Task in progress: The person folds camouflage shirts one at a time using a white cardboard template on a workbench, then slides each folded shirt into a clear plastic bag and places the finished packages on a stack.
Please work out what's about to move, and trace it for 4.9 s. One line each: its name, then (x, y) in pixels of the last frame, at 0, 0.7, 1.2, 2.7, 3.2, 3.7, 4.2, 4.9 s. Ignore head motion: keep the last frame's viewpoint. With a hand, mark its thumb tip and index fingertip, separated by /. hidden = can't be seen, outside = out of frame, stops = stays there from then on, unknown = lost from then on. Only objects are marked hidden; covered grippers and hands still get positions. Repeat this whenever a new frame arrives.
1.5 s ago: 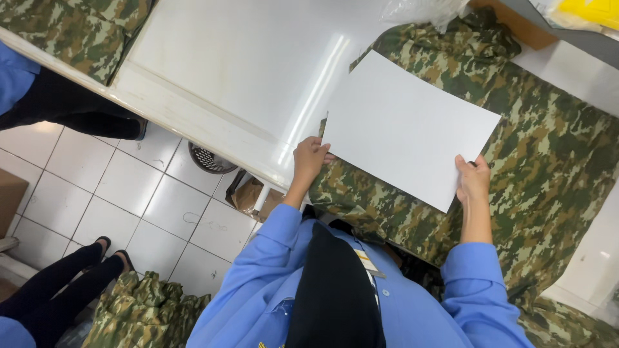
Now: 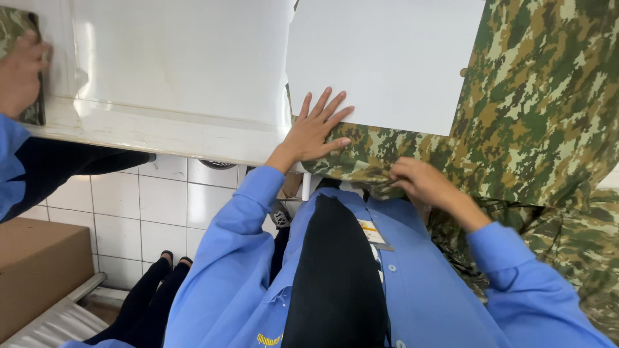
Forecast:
camouflage shirt: (474, 97) (533, 64) (539, 54) (526, 66) (521, 84) (483, 116) (458, 108) (411, 79)
white cardboard template: (382, 58) (307, 56) stops
left hand: (352, 147)/(355, 113) (324, 78)/(323, 85) (335, 79)/(321, 71) (378, 45)/(374, 39) (419, 29)/(409, 34) (332, 107)/(325, 109) (337, 83)/(335, 85) (332, 72)/(326, 72)
right hand: (396, 190)/(398, 187) (605, 178)/(602, 157) outside outside outside (354, 112)/(355, 105) (345, 118)/(340, 103) outside

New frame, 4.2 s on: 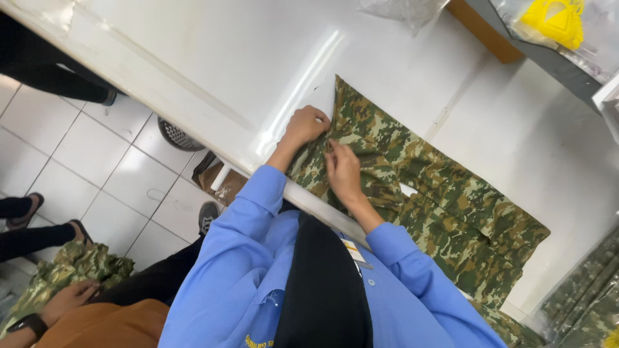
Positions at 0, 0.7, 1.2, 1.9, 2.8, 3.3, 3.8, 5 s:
camouflage shirt: (416, 193) (391, 158) (390, 168) (373, 171) (416, 180) (428, 197) (427, 196) (496, 235)
white cardboard template: (322, 97) (322, 97) (322, 97) (322, 97) (344, 73) (354, 126) (543, 191) (543, 191)
small clear plastic clip: hidden hidden hidden (319, 114) (335, 121) (344, 125) stops
left hand: (334, 130)/(332, 130) (335, 119)/(329, 117) (333, 120)/(331, 118) (319, 124)/(313, 106) (359, 108)/(361, 89) (343, 65)/(340, 68) (411, 186)/(419, 175) (444, 234)/(459, 232)
right hand: (328, 159)/(330, 146) outside outside (324, 110)/(318, 113) (426, 168)/(429, 153) (499, 253)/(507, 247) (518, 261)/(518, 257) unknown

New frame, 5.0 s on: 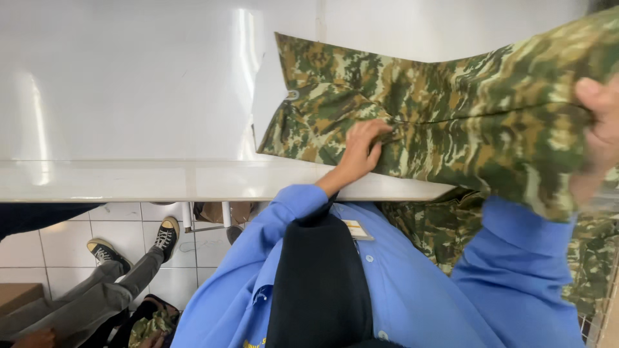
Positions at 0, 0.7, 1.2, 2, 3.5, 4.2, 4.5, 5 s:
camouflage shirt: (426, 116) (325, 101) (309, 117) (312, 127) (321, 127) (356, 76) (350, 89) (347, 99)
white cardboard template: (267, 95) hidden hidden hidden (304, 41) (338, 164) (358, 178) (348, 180)
left hand: (378, 147)/(391, 135) (347, 159)/(346, 160) (270, 164)/(265, 177) (246, 60)/(245, 64) (260, 68)/(258, 59) (322, 154)/(328, 127) (340, 183)/(347, 152) (354, 161)/(357, 135)

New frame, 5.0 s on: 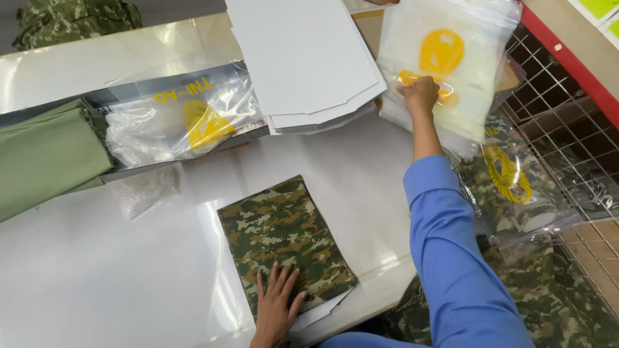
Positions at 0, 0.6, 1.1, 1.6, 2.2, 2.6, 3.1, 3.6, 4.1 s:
camouflage shirt: (284, 246) (286, 255) (282, 259) stops
white cardboard template: (319, 313) (327, 320) (333, 318) stops
clear plastic bag with yellow emblem: (443, 63) (440, 61) (353, 200) (234, 253) (199, 265) (197, 267) (189, 268) (193, 268) (134, 249)
left hand: (306, 296)/(301, 272) (306, 291)/(300, 268) (308, 257)/(298, 240) (225, 259)/(198, 242) (293, 285)/(273, 265) (263, 271)/(265, 271) (252, 265)/(253, 264) (264, 324)/(244, 311) (153, 302)/(107, 308)
right hand: (394, 89)/(411, 88) (459, 42)/(461, 74) (277, 230)/(278, 242) (314, 268)/(306, 261) (283, 264)/(285, 263) (279, 270)/(282, 271) (266, 280)/(258, 272) (274, 290)/(260, 277) (197, 231)/(178, 215)

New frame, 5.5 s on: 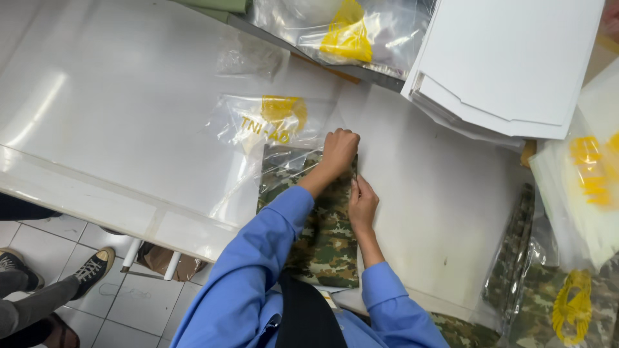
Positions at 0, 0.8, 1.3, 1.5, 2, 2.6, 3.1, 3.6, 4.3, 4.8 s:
camouflage shirt: (309, 217) (302, 218) (293, 208) (289, 206) (306, 174) (297, 187) (297, 164) (288, 163) (298, 167) (306, 162)
white cardboard template: (329, 289) (305, 293) (286, 281) (279, 277) (319, 250) (287, 241) (277, 229) (280, 227) (297, 230) (297, 224)
clear plastic bag with yellow emblem: (276, 126) (289, 132) (292, 188) (285, 205) (302, 179) (290, 193) (292, 172) (284, 172) (295, 177) (303, 169)
left hand: (358, 149)/(356, 149) (265, 179)/(262, 176) (230, 255)/(228, 256) (216, 292)/(214, 291) (276, 289)/(276, 282) (274, 248)/(276, 240) (243, 246)/(248, 249) (237, 227)/(237, 236) (245, 234)/(241, 214) (278, 239)/(279, 234)
right hand: (357, 184)/(357, 179) (351, 186)/(349, 184) (338, 262)/(336, 257) (326, 297)/(322, 293) (325, 257)/(330, 261) (264, 260)/(265, 270) (269, 239)/(271, 240) (279, 239)/(276, 238) (337, 241)/(346, 240) (286, 238)/(292, 214)

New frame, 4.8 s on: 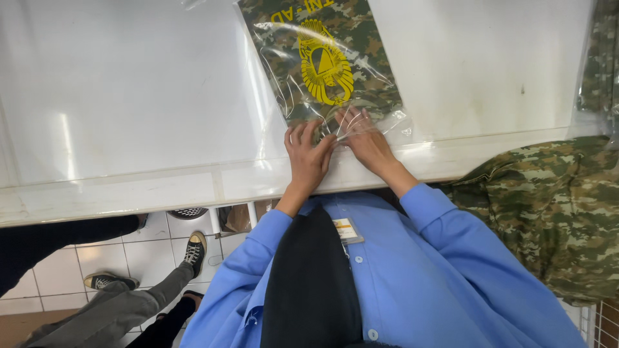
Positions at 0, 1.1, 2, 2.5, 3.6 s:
camouflage shirt: (324, 56) (324, 64) (325, 67) (317, 61) outside
white cardboard template: (344, 130) hidden (371, 143) (368, 121) outside
clear plastic bag with yellow emblem: (326, 64) (326, 70) (330, 75) (322, 67) outside
left hand: (336, 148)/(334, 143) (345, 150)/(345, 153) (318, 147)/(314, 138) (339, 148)/(331, 141) (325, 128)/(325, 130)
right hand: (341, 146)/(336, 120) (362, 139)/(360, 135) (419, 100)/(413, 101) (383, 130)/(381, 130) outside

